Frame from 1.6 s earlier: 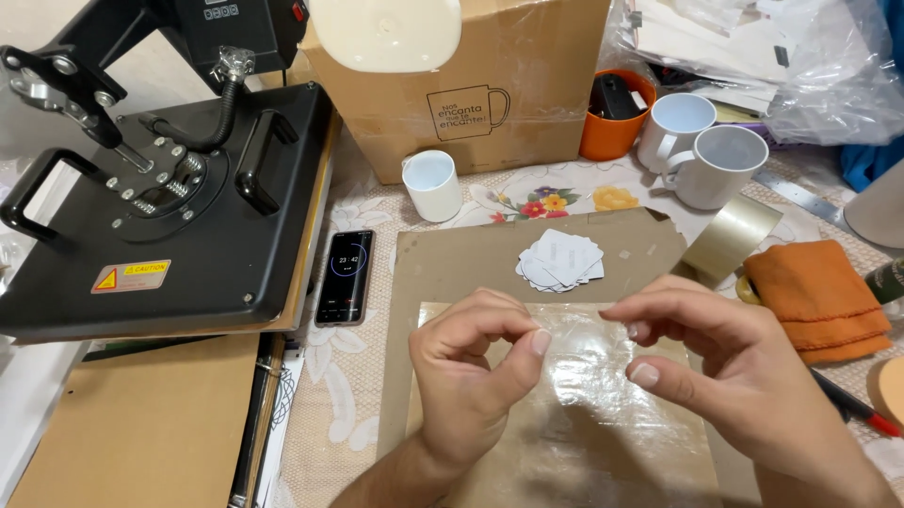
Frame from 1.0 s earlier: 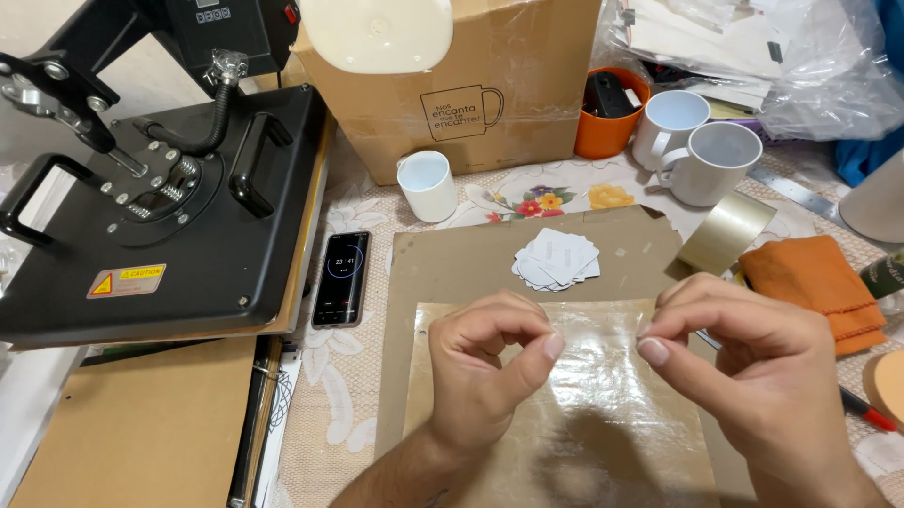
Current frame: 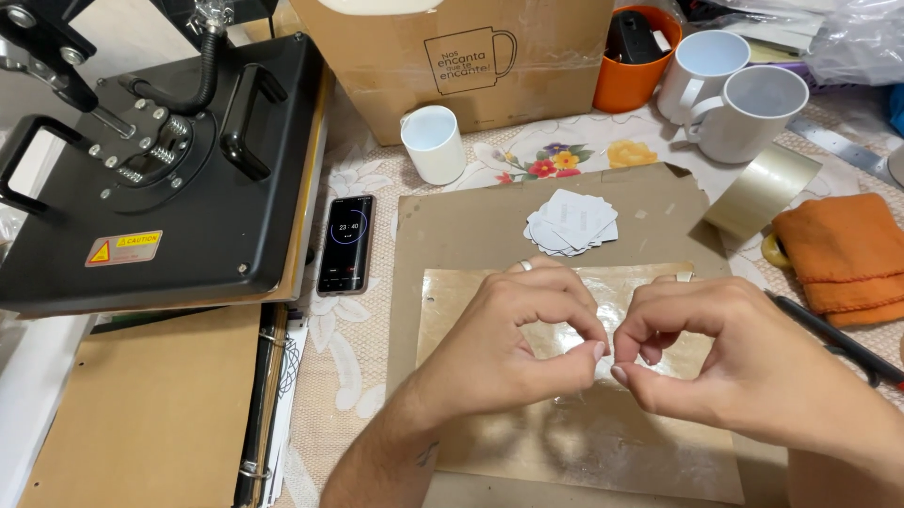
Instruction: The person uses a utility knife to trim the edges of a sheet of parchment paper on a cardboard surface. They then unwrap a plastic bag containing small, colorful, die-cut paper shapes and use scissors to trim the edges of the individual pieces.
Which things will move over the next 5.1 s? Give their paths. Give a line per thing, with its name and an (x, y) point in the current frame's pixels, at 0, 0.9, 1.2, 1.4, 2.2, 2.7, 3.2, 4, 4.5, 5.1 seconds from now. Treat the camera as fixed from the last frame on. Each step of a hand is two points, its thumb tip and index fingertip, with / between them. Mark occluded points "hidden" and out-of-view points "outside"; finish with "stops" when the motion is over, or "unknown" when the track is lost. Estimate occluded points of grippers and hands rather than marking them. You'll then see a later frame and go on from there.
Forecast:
piece of clear tape: (607, 346) (623, 326) (626, 327) (629, 333) (598, 304) (618, 279) (618, 282) (622, 295) (626, 304) (604, 289)
left hand: (597, 352)/(603, 353) (603, 326)/(605, 327) (610, 329)/(608, 330) (611, 334)/(608, 337) (557, 283)/(576, 294) (609, 326)/(615, 317) (615, 328)/(610, 330) (616, 331)/(616, 331) (621, 339)/(615, 338) (615, 313)/(613, 317)
right hand: (621, 369)/(629, 381) (643, 340)/(632, 324) (643, 340)/(654, 353) (641, 334)/(668, 352) (637, 341)/(622, 334) (655, 316)/(654, 334) (645, 317)/(643, 333) (697, 340)/(635, 329) (649, 323)/(671, 332) (650, 318)/(671, 325)

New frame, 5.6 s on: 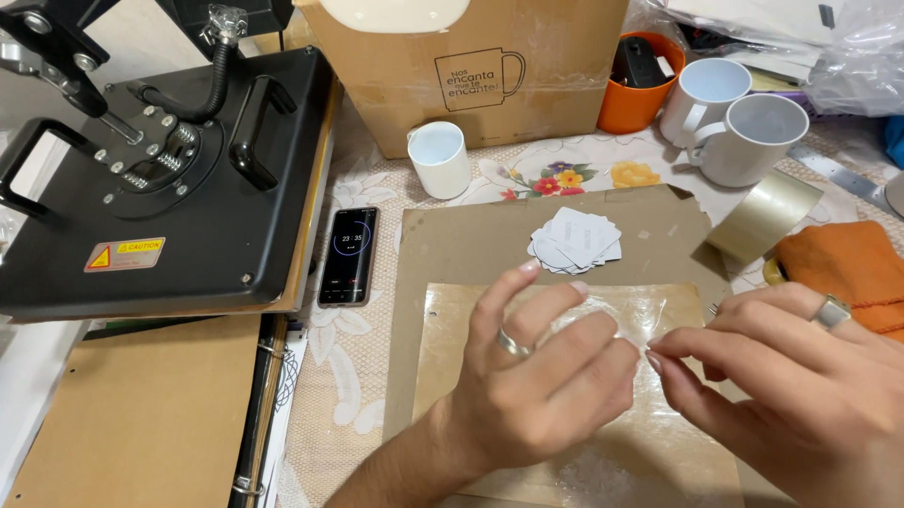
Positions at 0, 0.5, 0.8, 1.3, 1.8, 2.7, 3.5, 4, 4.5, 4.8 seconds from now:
black-handled scissors: (742, 329) (742, 329) (742, 329) (742, 329) (742, 329) (742, 329) (742, 329) (742, 329) (845, 396) (682, 468)
piece of clear tape: (607, 317) hidden hidden hidden (478, 156) (493, 175) hidden hidden hidden hidden
left hand: (626, 352)/(619, 350) (619, 356)/(615, 364) (618, 353)/(610, 361) (560, 282)/(556, 290) (558, 343)/(462, 161) (581, 309)/(475, 181) (578, 302)/(472, 191) (562, 300)/(468, 188) (568, 308)/(484, 192) (589, 334)/(517, 210)
right hand: (657, 338)/(675, 346) (719, 392)/(651, 355) (716, 373)/(647, 363) (674, 403)/(635, 390) (725, 348)/(723, 332) (752, 295)/(738, 258) (783, 270)/(787, 263) (833, 425)/(820, 376) (839, 413)/(843, 373) (623, 496)/(628, 430)

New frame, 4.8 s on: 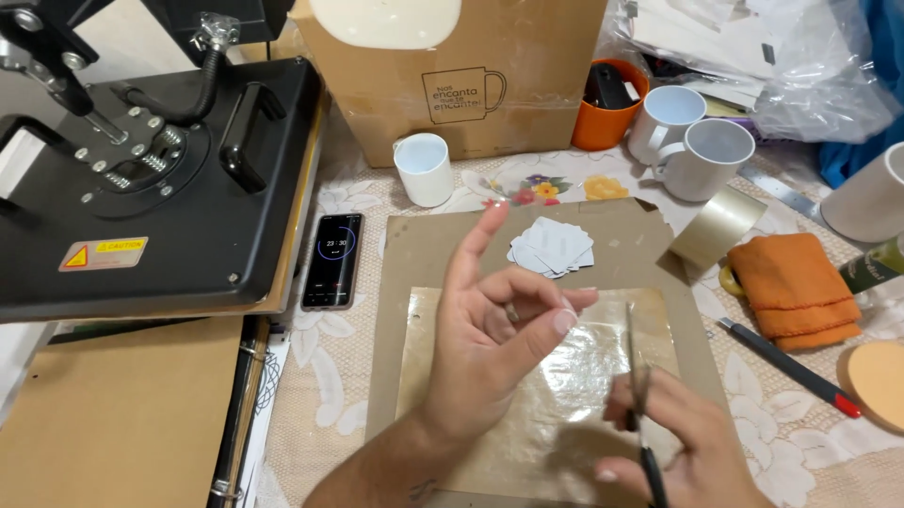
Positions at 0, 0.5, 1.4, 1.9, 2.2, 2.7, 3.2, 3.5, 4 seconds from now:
black-handled scissors: (637, 402) (601, 391) (605, 342) (605, 342) (657, 361) stops
piece of clear tape: hidden hidden (470, 172) (460, 166) (346, 136) (284, 154) (371, 151) (462, 172) (485, 172)
square white paper cutout: hidden hidden hidden hidden hidden (564, 245) (566, 203) (575, 249) (588, 271)
left hand: (564, 318)/(499, 211) (568, 315)/(505, 213) (542, 287)/(446, 170) (541, 277)/(438, 171) (494, 256)/(340, 168) (451, 265)/(280, 195) (496, 278)/(366, 181) (536, 305)/(451, 185) (541, 311)/(473, 185)
right hand: (594, 477)/(599, 418) (555, 430)/(584, 397) (633, 333)/(636, 319) (612, 349)/(628, 319) (692, 406)/(677, 369) (543, 252)/(555, 230) (579, 194)/(572, 212) (611, 255)/(573, 247) (623, 276)/(573, 264)

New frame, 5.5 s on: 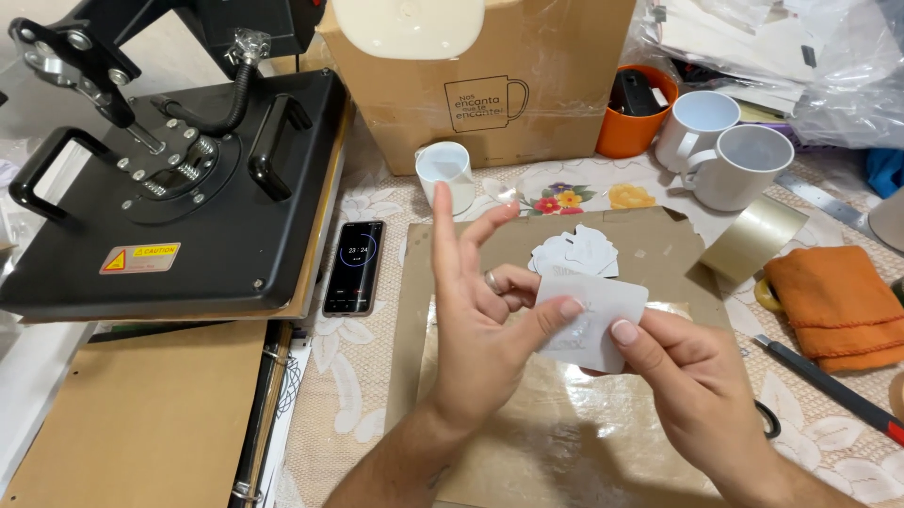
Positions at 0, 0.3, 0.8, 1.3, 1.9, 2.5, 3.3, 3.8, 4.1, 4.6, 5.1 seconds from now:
black-handled scissors: (764, 419) (764, 419) (764, 419) (764, 419) (764, 419) (764, 419) (764, 419) (764, 419) (697, 398) (718, 446) (636, 467)
piece of clear tape: (445, 169) (503, 194) hidden hidden hidden hidden hidden hidden hidden hidden hidden
square white paper cutout: (588, 319) (572, 365) (577, 406) (576, 413) stops
scalloped white paper cutout: hidden hidden hidden hidden (570, 247) (583, 257) (598, 284) (600, 365) stops
left hand: (574, 304)/(438, 189) (523, 274)/(487, 197) (538, 292)/(465, 194) (561, 309)/(484, 201) (549, 311)/(472, 201) (543, 317)/(464, 202) (554, 317)/(473, 201) (594, 345)/(541, 224) (601, 347)/(550, 220) (601, 352)/(565, 234) (602, 361)/(562, 239)
right hand: (621, 329)/(581, 317) (582, 356)/(578, 375) (576, 402)/(584, 381) (618, 306)/(617, 303) (576, 259)/(590, 238) (591, 265)/(568, 220) (641, 272)/(627, 272) (723, 412)/(707, 378) (712, 436)/(722, 410) (683, 467)/(694, 411) (618, 464)/(632, 434)

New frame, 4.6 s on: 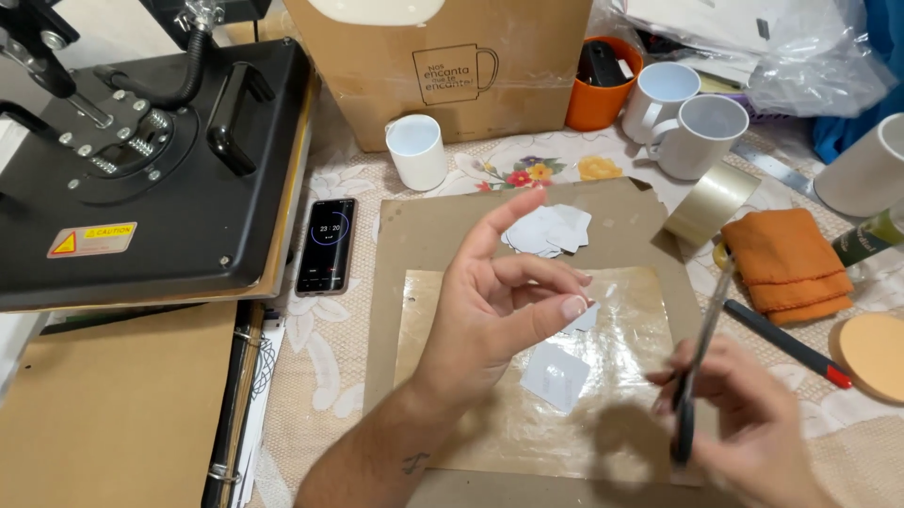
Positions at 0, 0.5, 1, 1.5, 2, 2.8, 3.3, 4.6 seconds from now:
black-handled scissors: (692, 374) (613, 383) (610, 386) (617, 374) (633, 332) (672, 353) (686, 305) (686, 305)
piece of clear tape: hidden hidden hidden hidden (470, 141) (471, 136) (476, 136) (424, 143)
scalloped white paper cutout: (583, 317) (583, 317) (583, 317) (583, 317) (583, 317) (583, 317) (583, 317) (576, 415)
left hand: (580, 305)/(544, 197) (581, 313)/(541, 201) (591, 313)/(543, 205) (591, 309)/(549, 206) (568, 291)/(471, 162) (559, 280)/(466, 153) (561, 287)/(469, 158) (552, 295)/(420, 173)
right hand: (655, 420)/(665, 368) (595, 419)/(608, 391) (582, 413)/(595, 389) (584, 404)/(598, 384) (647, 351)/(647, 344) (678, 396)/(678, 348) (594, 332)/(602, 295) (579, 411)/(552, 388)

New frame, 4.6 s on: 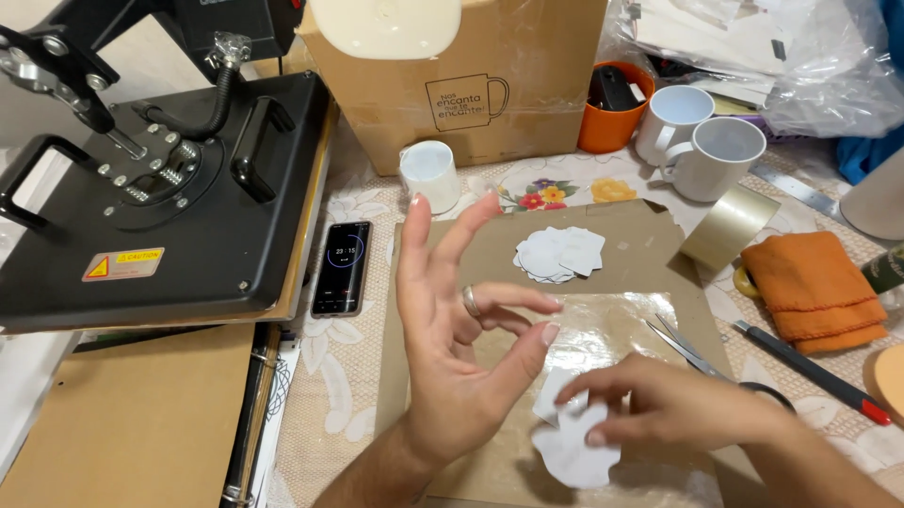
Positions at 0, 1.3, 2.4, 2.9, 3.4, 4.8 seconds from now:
piece of clear tape: (422, 181) (401, 171) (488, 194) (438, 212) (341, 164) (403, 167)
scalloped white paper cutout: (576, 449) (578, 429) stops
rectangular white paper cutout: hidden (581, 252) (629, 294) (627, 303) (570, 417) (545, 387)
left hand: (551, 326)/(419, 208) (533, 320)/(401, 199) (592, 352)/(486, 210) (587, 336)/(451, 230) (497, 267)/(336, 191) (505, 296)/(388, 186)
right hand: (588, 439)/(561, 414) (619, 262)/(634, 287) (634, 338)/(625, 333) (630, 329)/(632, 327) (567, 413)/(606, 426) (595, 258)/(581, 232)

